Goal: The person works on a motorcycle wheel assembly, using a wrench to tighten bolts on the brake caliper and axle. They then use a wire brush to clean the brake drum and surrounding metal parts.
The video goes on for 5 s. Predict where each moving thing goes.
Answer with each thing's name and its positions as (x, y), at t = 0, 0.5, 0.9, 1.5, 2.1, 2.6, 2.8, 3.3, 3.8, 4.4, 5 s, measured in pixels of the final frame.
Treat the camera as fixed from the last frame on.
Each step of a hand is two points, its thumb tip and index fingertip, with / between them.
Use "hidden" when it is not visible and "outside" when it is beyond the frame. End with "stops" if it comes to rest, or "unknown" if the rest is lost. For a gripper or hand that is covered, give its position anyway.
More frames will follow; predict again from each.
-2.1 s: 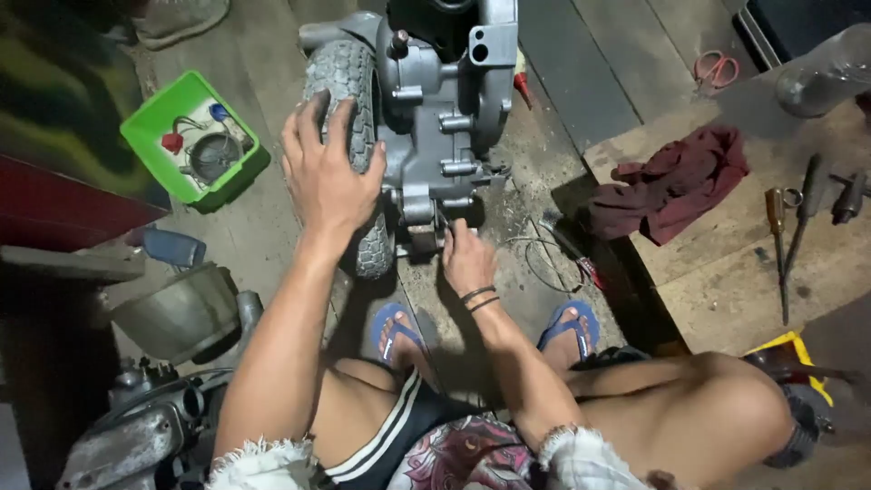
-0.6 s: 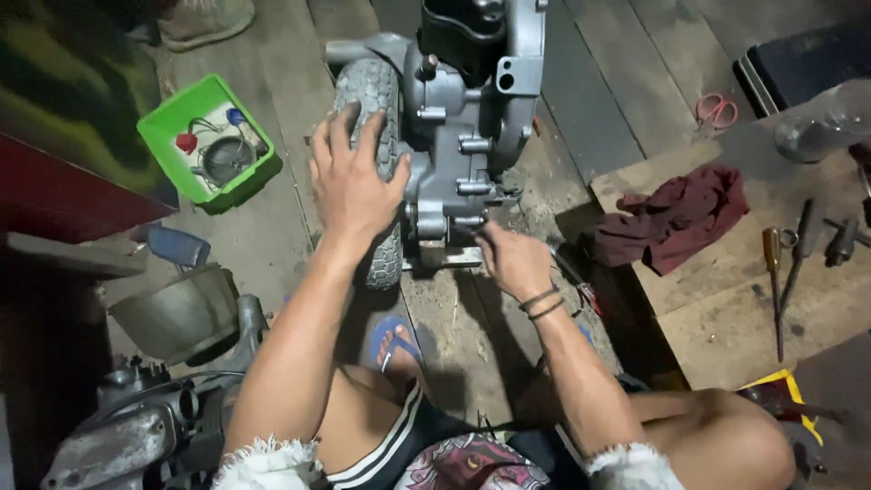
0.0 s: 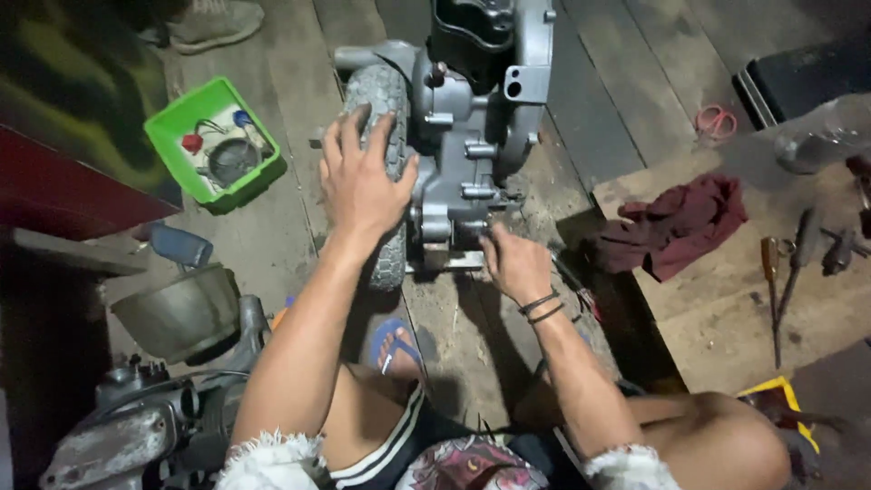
small thin metal wrench: (476, 229) (468, 234) (471, 236) (473, 238) (473, 232) (480, 229) (473, 227) (459, 249) (470, 227) (471, 231) (478, 250)
right hand: (483, 244)/(498, 245) (481, 251)/(478, 247) (479, 253)/(491, 251) (485, 252)/(494, 250) (485, 244)/(494, 242) (496, 240)/(504, 247) (476, 235)/(493, 230) (466, 256)/(470, 255) (483, 230)/(485, 227) (479, 232)/(479, 230) (483, 264)/(487, 263)

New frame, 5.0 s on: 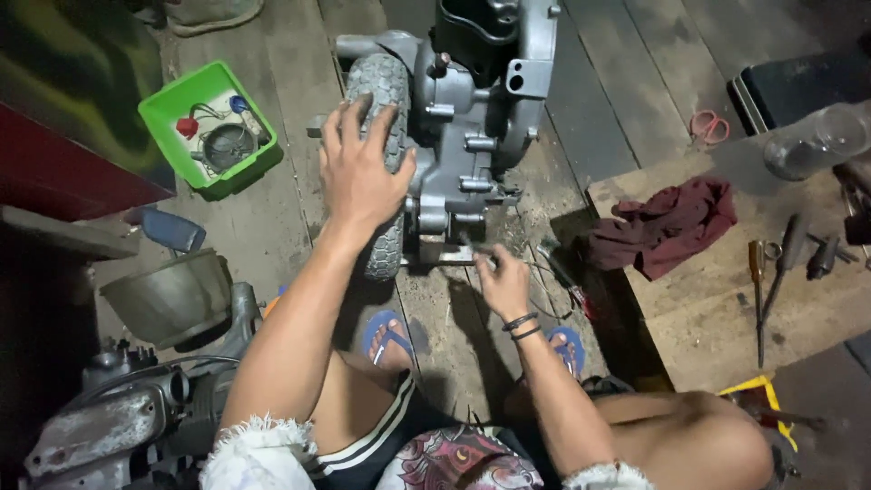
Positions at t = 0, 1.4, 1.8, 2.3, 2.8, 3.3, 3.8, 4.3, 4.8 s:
small thin metal wrench: (472, 245) (470, 249) (451, 255) (466, 269) (483, 271) (488, 273) (491, 258) (457, 205) (529, 266)
left hand: (410, 155)/(392, 111) (409, 155)/(390, 111) (408, 155)/(389, 115) (407, 155)/(390, 116) (407, 153)/(388, 113) (409, 156)/(390, 113) (408, 167)/(389, 115) (407, 165)/(389, 115) (427, 161)/(426, 119)
right hand: (477, 259)/(481, 258) (477, 265)/(482, 255) (456, 262)/(455, 253) (468, 265)/(469, 278) (483, 271)/(480, 284) (487, 273)/(487, 272) (510, 251)/(505, 244) (478, 225)/(478, 211) (527, 267)/(540, 265)

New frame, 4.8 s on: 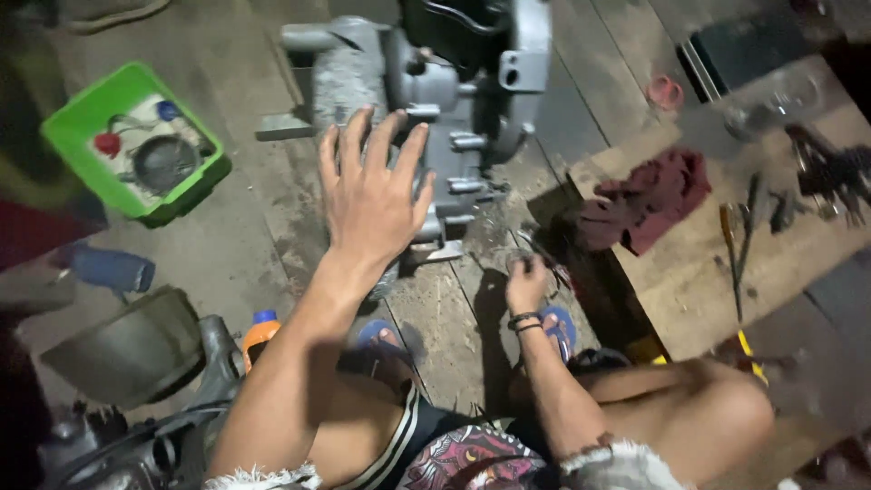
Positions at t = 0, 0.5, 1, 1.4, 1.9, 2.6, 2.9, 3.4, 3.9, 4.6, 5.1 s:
grey scooter engine and wheel assembly: (416, 144) (400, 146) (398, 145) (404, 150) (414, 146) stops
small thin metal wrench: (523, 259) (486, 312) (486, 312) (486, 312) (486, 312) (486, 312) (486, 312) (486, 312) (486, 312) hidden hidden
wire brush with red handle: (550, 259) (550, 259) (550, 259) (561, 253) (566, 265) (492, 257) (474, 223) (501, 239) (470, 228) (469, 221) (476, 219)
left hand: (425, 173)/(425, 129) (441, 158)/(430, 139) (431, 148)/(420, 132) (429, 138)/(415, 123) (408, 130)/(400, 111) (397, 148)/(368, 112) (401, 154)/(375, 121) (399, 148)/(377, 117) (402, 143)/(377, 112) (387, 134)/(353, 90) (395, 136)/(349, 91)
right hand: (518, 258)/(529, 253) (518, 295)/(524, 295) (564, 297)/(575, 289) (571, 287)/(583, 278) (557, 291)/(574, 282) (499, 283)/(507, 279) (486, 254)/(500, 251) (515, 266)/(528, 263) (478, 253)/(490, 247) (483, 249)/(497, 259) (501, 229)/(518, 251)

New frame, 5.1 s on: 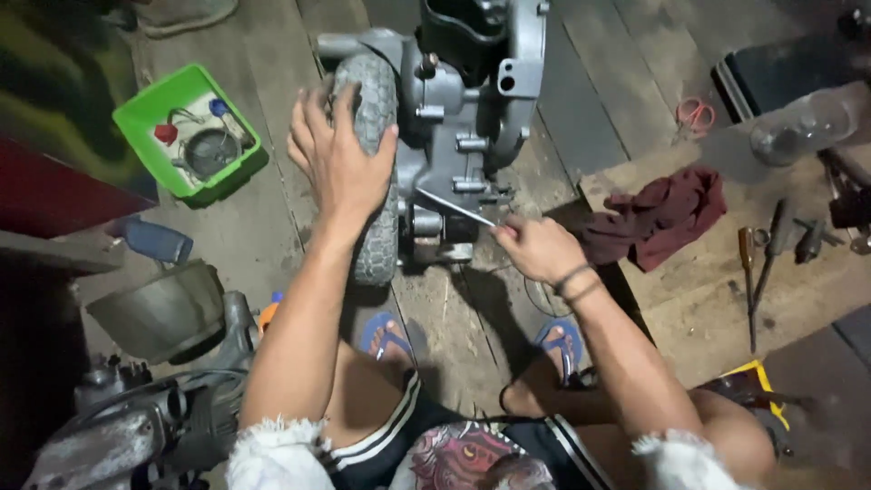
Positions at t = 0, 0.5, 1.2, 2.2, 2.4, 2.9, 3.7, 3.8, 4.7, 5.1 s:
wire brush with red handle: (467, 212) (459, 208) (475, 219) (487, 231) (489, 229) (475, 238) (475, 236) (473, 236) stops
left hand: (394, 130)/(355, 87) (386, 136)/(354, 94) (392, 205)/(358, 157) (407, 314)/(367, 296) (403, 303)/(356, 298) (393, 280)/(332, 254) (376, 187)/(320, 158) (377, 178)/(322, 150) (370, 108)/(302, 106) (360, 93)/(303, 86)
right hand: (493, 226)/(510, 249) (480, 229)/(491, 241) (492, 256)/(482, 263) (496, 268)/(485, 275) (498, 264)/(486, 274) (486, 269)/(483, 279) (485, 268)/(488, 281) (487, 267)/(486, 276) (485, 267)/(483, 278) (483, 268)/(478, 271)

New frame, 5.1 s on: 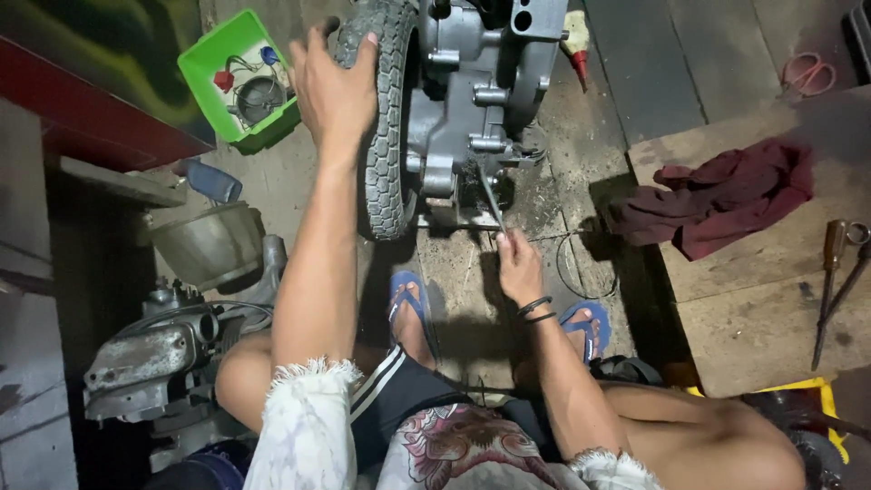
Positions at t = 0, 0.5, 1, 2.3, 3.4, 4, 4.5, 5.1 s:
wire brush with red handle: (494, 207) (494, 208) (497, 205) (484, 159) (509, 136) (513, 125) (514, 132) (523, 136)
left hand: (369, 34)/(315, 27) (375, 60)/(319, 52) (379, 79)/(331, 66) (383, 94)/(332, 70) (379, 95)/(330, 71) (382, 100)/(330, 73) (413, 119)/(395, 66) (405, 125)/(403, 87)
right hand: (502, 235)/(500, 239) (503, 240)/(504, 252) (514, 237)/(506, 239) (490, 205)/(488, 192) (510, 184)/(539, 179) (515, 169)/(528, 161) (523, 169)/(529, 160) (538, 179)/(544, 174)

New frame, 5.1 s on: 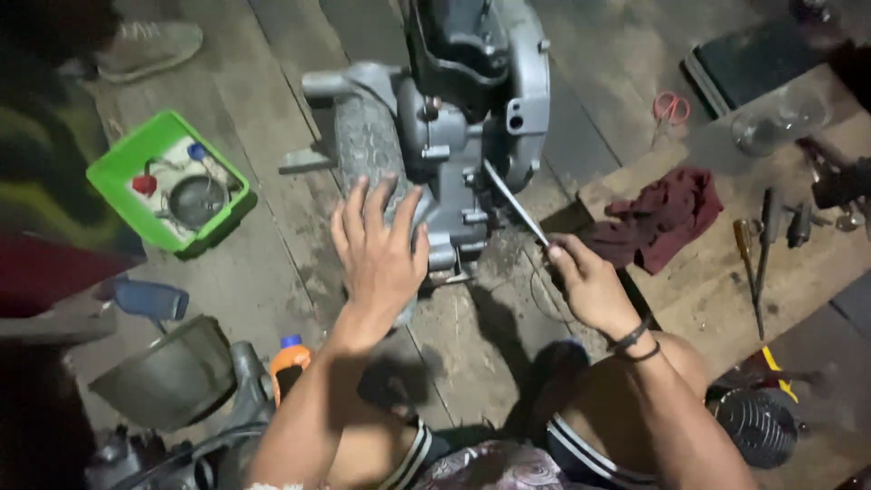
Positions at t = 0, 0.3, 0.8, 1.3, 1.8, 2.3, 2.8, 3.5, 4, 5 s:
wire brush with red handle: (523, 212) (517, 209) (518, 210) (519, 196) (462, 233) (489, 201) (481, 236) (490, 220) (486, 220) (492, 274)
right hand: (550, 249)/(545, 240) (545, 248)/(541, 238) (544, 252)/(536, 239) (546, 235)/(543, 224) (486, 267)/(483, 257) (489, 241)/(488, 232) (474, 279)/(494, 261) (481, 266)/(494, 250) (479, 267)/(489, 251) (492, 308)/(508, 290)

